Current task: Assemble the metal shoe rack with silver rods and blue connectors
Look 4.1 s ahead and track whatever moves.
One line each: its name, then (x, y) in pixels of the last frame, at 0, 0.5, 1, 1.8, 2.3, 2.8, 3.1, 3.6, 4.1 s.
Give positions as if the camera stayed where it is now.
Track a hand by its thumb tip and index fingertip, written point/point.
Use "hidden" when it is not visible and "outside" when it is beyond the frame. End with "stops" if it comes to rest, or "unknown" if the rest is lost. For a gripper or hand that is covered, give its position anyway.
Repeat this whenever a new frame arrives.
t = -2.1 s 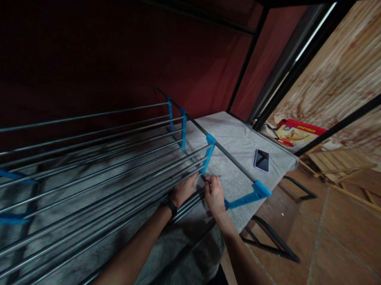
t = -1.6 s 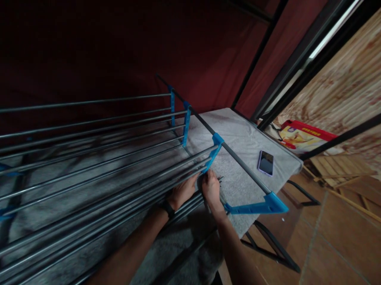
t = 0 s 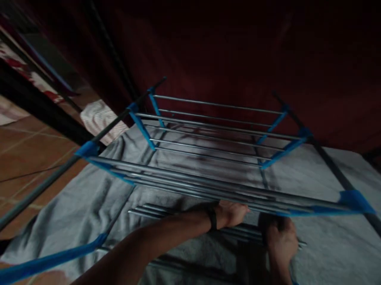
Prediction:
metal shoe rack with blue connectors: (205, 174) (208, 174) (202, 175) (196, 171) (196, 168) (202, 169) stops
silver metal rod: (199, 198) (197, 199) (195, 199) (187, 198) (192, 211) stops
silver metal rod: hidden hidden hidden hidden hidden (176, 230) (177, 231) (193, 241) (185, 256)
silver metal rod: hidden hidden hidden hidden hidden (178, 229) (179, 231) (195, 243) (190, 256)
right hand: (275, 221)/(276, 218) (274, 220)/(277, 219) (271, 217)/(276, 219) (272, 219)/(273, 217) (271, 226)/(287, 218) (245, 243)/(245, 233) (236, 250)/(234, 238) (245, 266)/(237, 251) outside/(236, 269)

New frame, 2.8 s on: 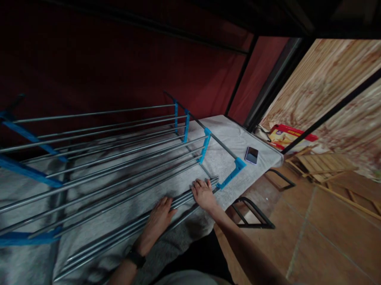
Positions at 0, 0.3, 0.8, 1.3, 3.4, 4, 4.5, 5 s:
metal shoe rack with blue connectors: (137, 166) (137, 166) (137, 166) (137, 166) (137, 166) (137, 166) (146, 175) (148, 174)
silver metal rod: (146, 226) (146, 225) (162, 215) (160, 227) (168, 243) stops
silver metal rod: (146, 222) (146, 221) (161, 211) (161, 220) (170, 228) (175, 224) (167, 229) (164, 236)
left hand: (173, 208)/(174, 202) (167, 206)/(169, 206) (167, 210)/(168, 204) (171, 219)/(171, 216) (180, 235)/(181, 229) outside outside outside
right hand: (192, 187)/(192, 184) (189, 195)/(186, 191) (193, 194)/(187, 192) (197, 203)/(189, 199) unknown

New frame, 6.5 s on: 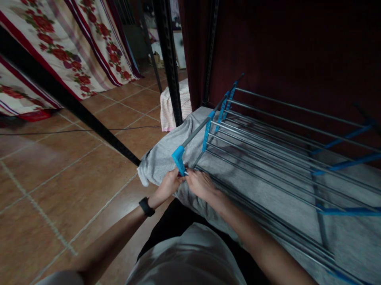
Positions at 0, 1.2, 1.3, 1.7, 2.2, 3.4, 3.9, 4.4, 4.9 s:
silver metal rod: (259, 223) (260, 224) (260, 225) (260, 224) (257, 220) (265, 217) stops
silver metal rod: hidden hidden hidden hidden hidden (273, 205) (273, 205) (258, 200) (284, 195)
left hand: (184, 178)/(184, 176) (184, 179)/(184, 179) (184, 179)/(184, 179) (182, 180)/(185, 179) (183, 180)/(184, 180) (187, 155)/(191, 176) (188, 155)/(190, 175) unknown
right hand: (187, 177)/(187, 175) (185, 179)/(185, 178) (187, 178)/(186, 177) (186, 179)/(186, 177) (186, 179)/(186, 180) (242, 211)/(244, 215) (251, 200)/(247, 203) (243, 193)/(244, 194) (255, 187)/(249, 178)

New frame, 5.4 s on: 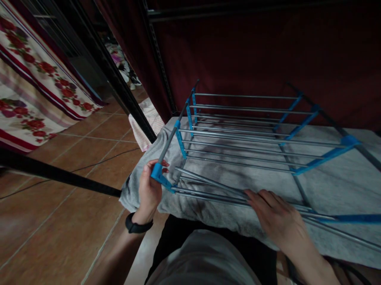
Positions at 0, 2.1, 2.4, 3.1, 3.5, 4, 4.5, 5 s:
metal shoe rack with blue connectors: (239, 150) (244, 140) (244, 140) (244, 140) (244, 140) (248, 138) stops
silver metal rod: (262, 201) (238, 190) (244, 193) (272, 208) (297, 212) (294, 206) (290, 203) (284, 202)
right hand: (253, 204)/(243, 193) (235, 198)/(230, 189) (233, 197)/(231, 191) (231, 194)/(228, 191) (285, 230)/(280, 217) (357, 216)/(362, 203) (358, 217)/(355, 204) (356, 216)/(354, 205)

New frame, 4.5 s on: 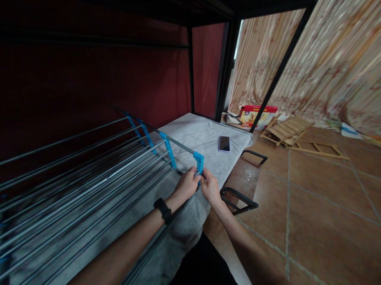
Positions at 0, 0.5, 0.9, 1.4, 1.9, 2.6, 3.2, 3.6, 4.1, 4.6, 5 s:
metal shoe rack with blue connectors: (107, 186) (111, 188) (105, 201) (95, 205) (108, 199) (97, 202) (98, 202) (97, 209) (99, 210) (98, 214) (98, 214)
silver metal rod: (135, 271) (135, 271) (135, 271) (135, 271) (155, 249) (135, 283) (133, 281) (145, 261) (151, 250) (143, 266) (143, 266)
silver metal rod: (152, 236) (149, 241) outside outside outside outside outside (119, 279) (136, 262) (133, 271) (133, 271)
left hand: (199, 177)/(201, 173) (200, 176)/(200, 175) (195, 216)/(202, 205) (178, 218)/(185, 204) (184, 223)/(189, 208) (179, 210)/(183, 203) (178, 210)/(184, 205) (182, 216)/(187, 214) (183, 218)/(187, 219) outside/(158, 267) outside
right hand: (201, 178)/(196, 171) (200, 178)/(197, 172) (203, 188)/(198, 177) (201, 187)/(198, 184) (201, 187)/(202, 181) (200, 184)/(200, 184) (200, 183)/(199, 181) (201, 186)/(203, 181) (202, 187)/(204, 184) unknown

